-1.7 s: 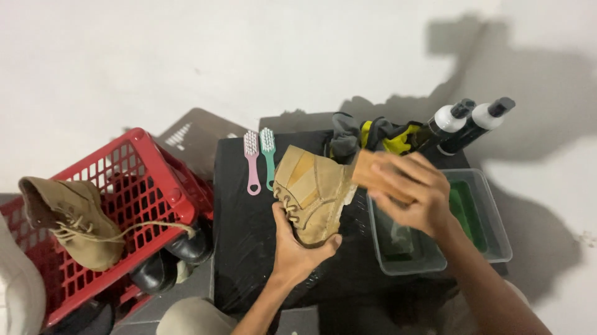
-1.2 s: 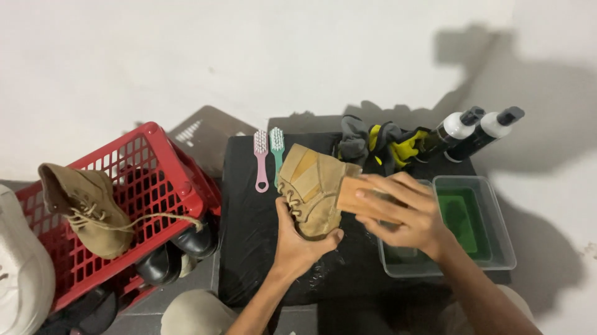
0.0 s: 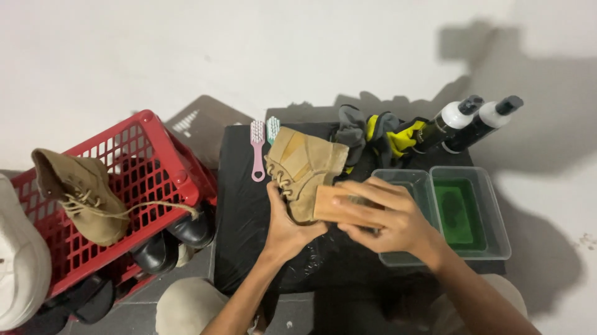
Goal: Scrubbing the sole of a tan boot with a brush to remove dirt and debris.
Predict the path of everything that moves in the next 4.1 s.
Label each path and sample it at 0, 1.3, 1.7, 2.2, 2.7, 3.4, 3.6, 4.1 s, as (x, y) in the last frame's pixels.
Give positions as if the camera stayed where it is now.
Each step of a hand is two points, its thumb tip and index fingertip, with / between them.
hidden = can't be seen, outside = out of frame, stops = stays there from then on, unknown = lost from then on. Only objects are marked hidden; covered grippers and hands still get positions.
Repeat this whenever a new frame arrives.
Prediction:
tan suede boot: (304, 173) (302, 173) (310, 175) (309, 175) (312, 176) (318, 176) (315, 176) (310, 174)
wooden scrub brush: (349, 207) (352, 200) (349, 204) (359, 186) (359, 187) (385, 155) (375, 173) (357, 191)
left hand: (329, 221)/(294, 179) (336, 219)/(298, 178) (330, 223)/(299, 182) (330, 222)/(298, 181) (330, 222)/(300, 181) (342, 229)/(307, 180) (342, 229)/(305, 184) (340, 217)/(300, 181)
right hand: (342, 220)/(332, 204) (348, 215)/(340, 202) (340, 218)/(334, 204) (353, 203)/(348, 190) (351, 205)/(347, 187) (379, 159)/(384, 137) (367, 183)/(369, 168) (351, 202)/(347, 190)

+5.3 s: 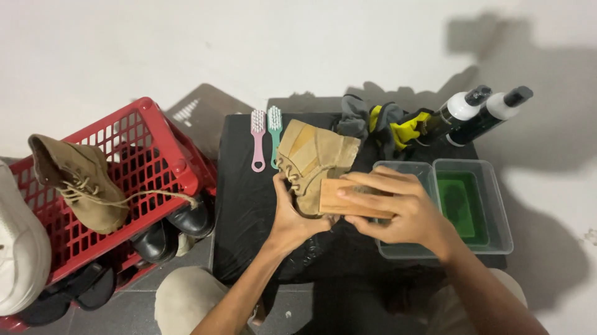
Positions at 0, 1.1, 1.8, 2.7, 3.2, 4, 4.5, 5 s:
wooden scrub brush: (354, 199) (348, 198) (352, 186) (360, 173) (355, 181) (374, 152) stops
right hand: (348, 213)/(338, 197) (343, 211)/(332, 196) (346, 201)/(342, 190) (357, 187)/(351, 174) (349, 194)/(343, 179) (364, 162)/(366, 143) (369, 156)/(370, 136) (365, 151)/(370, 133)

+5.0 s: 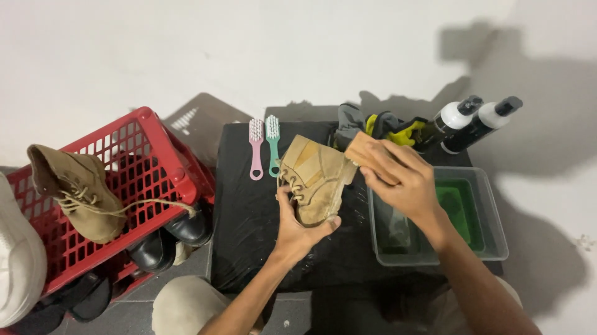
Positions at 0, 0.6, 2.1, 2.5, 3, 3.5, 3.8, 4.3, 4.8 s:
wooden scrub brush: (373, 159) (355, 184) (369, 164) (357, 178) (367, 165) (374, 159) (359, 180) (372, 160) (365, 166)
right hand: (365, 162)/(369, 144) (347, 197)/(345, 183) (361, 172)/(362, 153) (351, 191)/(348, 174) (359, 174)/(359, 156) (367, 163)/(366, 143) (353, 195)/(348, 179) (363, 166)/(363, 146) (357, 175)/(356, 162)

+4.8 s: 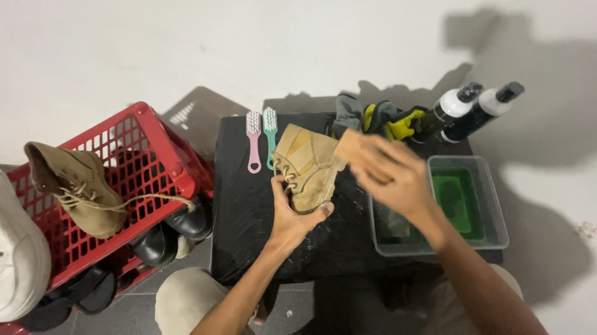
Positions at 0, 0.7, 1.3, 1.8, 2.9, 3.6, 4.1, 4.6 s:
wooden scrub brush: (364, 156) (394, 144) (385, 144) (375, 151) (367, 160) (350, 192) (364, 156) (361, 161)
left hand: (338, 205)/(297, 174) (339, 219)/(300, 173) (340, 219)/(303, 175) (338, 215)/(300, 173) (336, 207)/(298, 171) (334, 217)/(298, 171) (332, 213)/(298, 170) (334, 210)/(299, 172)
right hand: (356, 165)/(355, 152) (383, 150)/(384, 130) (377, 148)/(380, 130) (365, 159)/(367, 143) (357, 169)/(355, 152) (341, 204)/(335, 192) (357, 166)/(354, 149) (354, 170)/(351, 153)

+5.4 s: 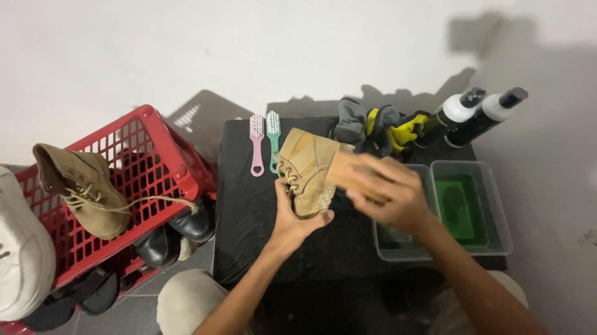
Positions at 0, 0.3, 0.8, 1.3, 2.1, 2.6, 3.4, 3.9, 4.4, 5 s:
wooden scrub brush: (357, 176) (360, 172) (353, 186) (345, 197) (361, 176) (355, 186) (347, 197) (349, 191) (360, 180) (370, 162)
right hand: (351, 191)/(350, 177) (355, 185)/(350, 169) (347, 200)/(343, 186) (337, 208)/(329, 193) (355, 189)/(351, 175) (348, 200)/(345, 185) (342, 212)/(336, 196) (342, 204)/(335, 188) (353, 192)/(349, 180) (361, 173)/(361, 155)

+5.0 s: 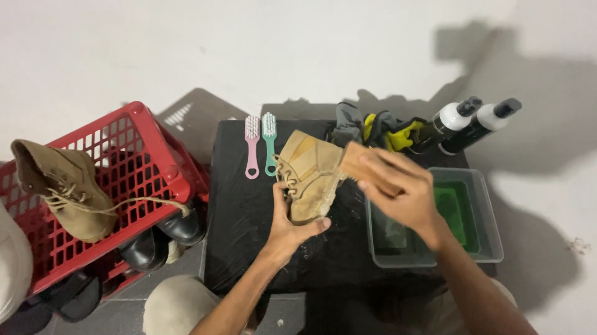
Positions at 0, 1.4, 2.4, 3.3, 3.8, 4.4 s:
tan suede boot: (311, 175) (296, 174) (291, 182) (293, 184) (297, 187) (291, 188)
wooden scrub brush: (370, 168) (328, 224) (340, 204) (339, 220) (354, 217) (320, 259)
left hand: (331, 224)/(298, 185) (302, 192)/(277, 176) (306, 184)/(302, 181) (309, 185)/(303, 184) (310, 187)/(303, 184) (305, 190)/(300, 186)
right hand: (361, 179)/(362, 161) (322, 241)/(316, 231) (331, 216)/(328, 202) (334, 232)/(332, 220) (345, 227)/(344, 212) (313, 265)/(309, 259)

